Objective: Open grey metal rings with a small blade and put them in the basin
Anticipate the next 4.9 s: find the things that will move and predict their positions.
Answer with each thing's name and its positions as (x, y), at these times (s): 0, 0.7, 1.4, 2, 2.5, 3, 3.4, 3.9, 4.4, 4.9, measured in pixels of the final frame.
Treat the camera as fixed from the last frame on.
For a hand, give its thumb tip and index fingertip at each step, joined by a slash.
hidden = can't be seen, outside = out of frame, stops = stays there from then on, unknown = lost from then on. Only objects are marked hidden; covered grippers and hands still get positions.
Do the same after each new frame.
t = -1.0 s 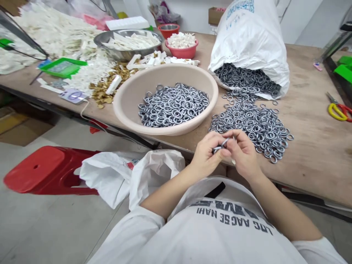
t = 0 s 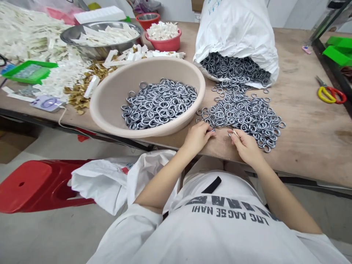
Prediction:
small blade with pale handle: (235, 133) (234, 132) (234, 132) (229, 138) (235, 156) (229, 165) (243, 137) (223, 137) (222, 150) (221, 163)
bunch of grey metal rings: (212, 130) (224, 135) (227, 140) (216, 137) (223, 154) (223, 157) (233, 173) (198, 144) (212, 155) (213, 161)
left hand: (215, 133)/(212, 132) (227, 138)/(225, 138) (227, 145)/(226, 146) (221, 145)/(217, 140) (227, 155)/(225, 162) (222, 155)/(223, 162) (230, 167)/(227, 177) (205, 148)/(204, 145) (212, 148)/(215, 158) (211, 149)/(213, 163)
right hand: (232, 135)/(227, 131) (229, 131)/(225, 131) (235, 134)/(232, 138) (223, 140)/(224, 144) (226, 157)/(225, 151) (227, 169)/(230, 170) (243, 138)/(240, 144) (221, 140)/(219, 140) (214, 154)/(213, 148) (218, 167)/(222, 165)

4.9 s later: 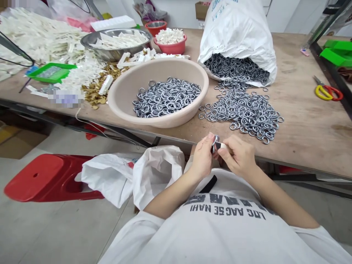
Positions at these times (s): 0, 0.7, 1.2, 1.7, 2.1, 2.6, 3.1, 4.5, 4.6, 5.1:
small blade with pale handle: (221, 146) (229, 128) (236, 127) (232, 132) (228, 134) (237, 123) (231, 135) (234, 135) (226, 141) (234, 124)
bunch of grey metal rings: (215, 144) (218, 148) (212, 132) (223, 135) (220, 136) (226, 145) (220, 145) (221, 141) (218, 140) (220, 143)
left hand: (213, 133)/(214, 147) (217, 137)/(216, 150) (215, 127)/(218, 127) (224, 127)/(225, 136) (221, 128)/(221, 138) (226, 133)/(223, 144) (224, 135)/(224, 145) (222, 131)/(223, 142) (219, 130)/(220, 141) (222, 135)/(222, 144)
right hand: (219, 149)/(222, 149) (229, 130)/(230, 139) (228, 127)/(232, 133) (226, 133)/(227, 126) (225, 134)/(226, 136) (234, 127)/(235, 136) (222, 139)/(221, 137) (226, 138)/(227, 139) (222, 143)/(227, 145) (230, 127)/(232, 131)

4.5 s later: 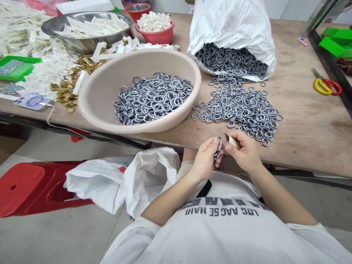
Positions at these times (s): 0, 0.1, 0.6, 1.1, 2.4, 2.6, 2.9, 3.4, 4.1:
small blade with pale handle: (233, 141) (223, 148) (231, 126) (226, 133) (235, 128) (235, 126) (232, 137) (231, 133) (226, 133)
bunch of grey metal rings: (218, 148) (215, 147) (218, 151) (210, 142) (212, 150) (207, 146) (210, 141) (217, 145) (211, 148)
left hand: (219, 138)/(220, 149) (216, 136)/(217, 148) (219, 142)/(219, 152) (215, 137)/(215, 141) (214, 143)/(214, 156) (208, 136)/(211, 141) (218, 139)/(215, 143) (217, 138)/(218, 148) (214, 143)/(214, 153)
right hand: (224, 146)/(225, 145) (219, 151)/(224, 152) (228, 130)/(230, 134) (218, 134)/(222, 141) (229, 130)/(234, 132) (235, 127)/(239, 126) (227, 133)/(225, 138) (225, 137)/(224, 136) (218, 135)/(217, 131)

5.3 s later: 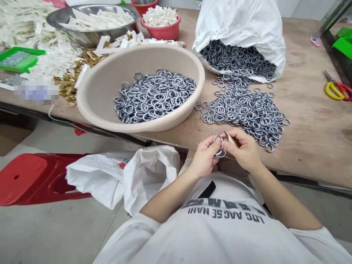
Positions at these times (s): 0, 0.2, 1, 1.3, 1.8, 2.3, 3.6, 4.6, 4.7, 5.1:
small blade with pale handle: (230, 139) (227, 142) (203, 119) (213, 114) (233, 130) (226, 141) (189, 70) (223, 116) (225, 119) (235, 132)
bunch of grey metal rings: (219, 147) (217, 146) (194, 146) (191, 141) (215, 141) (219, 141) (145, 75) hidden hidden hidden
left hand: (222, 137)/(223, 143) (220, 136)/(218, 145) (196, 134)/(200, 137) (190, 133)/(195, 133) (221, 134)/(222, 141) (223, 131)/(219, 142) (148, 72)/(151, 93) (159, 94)/(156, 90) (186, 118)/(192, 110) (203, 126)/(205, 125)
right hand: (223, 142)/(222, 138) (222, 145)/(224, 145) (204, 123)/(204, 116) (208, 116)/(209, 116) (222, 133)/(221, 133) (225, 143)/(229, 146) (177, 69)/(179, 74) (209, 121)/(202, 119) (217, 124)/(207, 118) (227, 131)/(222, 125)

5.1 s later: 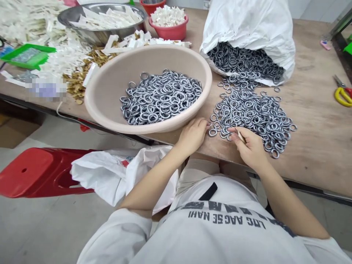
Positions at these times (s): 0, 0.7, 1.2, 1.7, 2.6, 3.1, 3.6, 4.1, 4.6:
small blade with pale handle: (241, 136) (230, 141) (219, 134) (227, 133) (227, 137) (224, 133) (215, 130) (226, 135) (221, 144)
bunch of grey metal rings: hidden (220, 144) (204, 140) (204, 134) (213, 142) (213, 149) (194, 134) (211, 144) (208, 145)
left hand: (208, 129)/(210, 128) (222, 149)/(219, 152) (203, 143)/(207, 150) (206, 138)/(204, 136) (215, 148)/(215, 151) (215, 155)/(216, 159) (202, 142)/(200, 137) (215, 153)/(212, 150) (212, 151)/(209, 152)
right hand: (233, 135)/(228, 129) (227, 143)/(231, 151) (216, 136)/(218, 131) (223, 135)/(222, 131) (224, 139)/(225, 146) (223, 135)/(227, 144) (211, 133)/(214, 136) (215, 136)/(213, 139) (220, 147)/(220, 148)

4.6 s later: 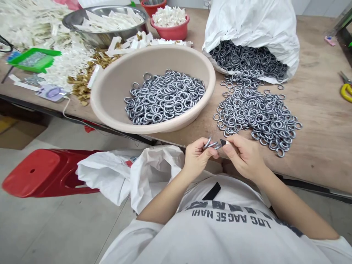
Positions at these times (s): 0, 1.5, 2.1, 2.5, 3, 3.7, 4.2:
small blade with pale handle: (226, 143) (238, 137) (250, 132) (244, 130) (239, 129) (238, 133) (233, 142)
bunch of grey metal rings: (212, 144) (223, 138) (225, 142) (223, 148) (209, 135) (222, 136) (220, 139)
left hand: (217, 150)/(214, 151) (230, 145)/(230, 144) (228, 149)/(230, 153) (225, 154)/(228, 156) (217, 138)/(218, 135) (230, 141)/(227, 143) (230, 144)/(227, 142)
right hand: (225, 146)/(225, 147) (231, 132)/(229, 138) (240, 131)/(235, 140) (232, 134)/(236, 144) (229, 129)/(230, 132) (229, 134)/(229, 133) (233, 146)/(236, 153)

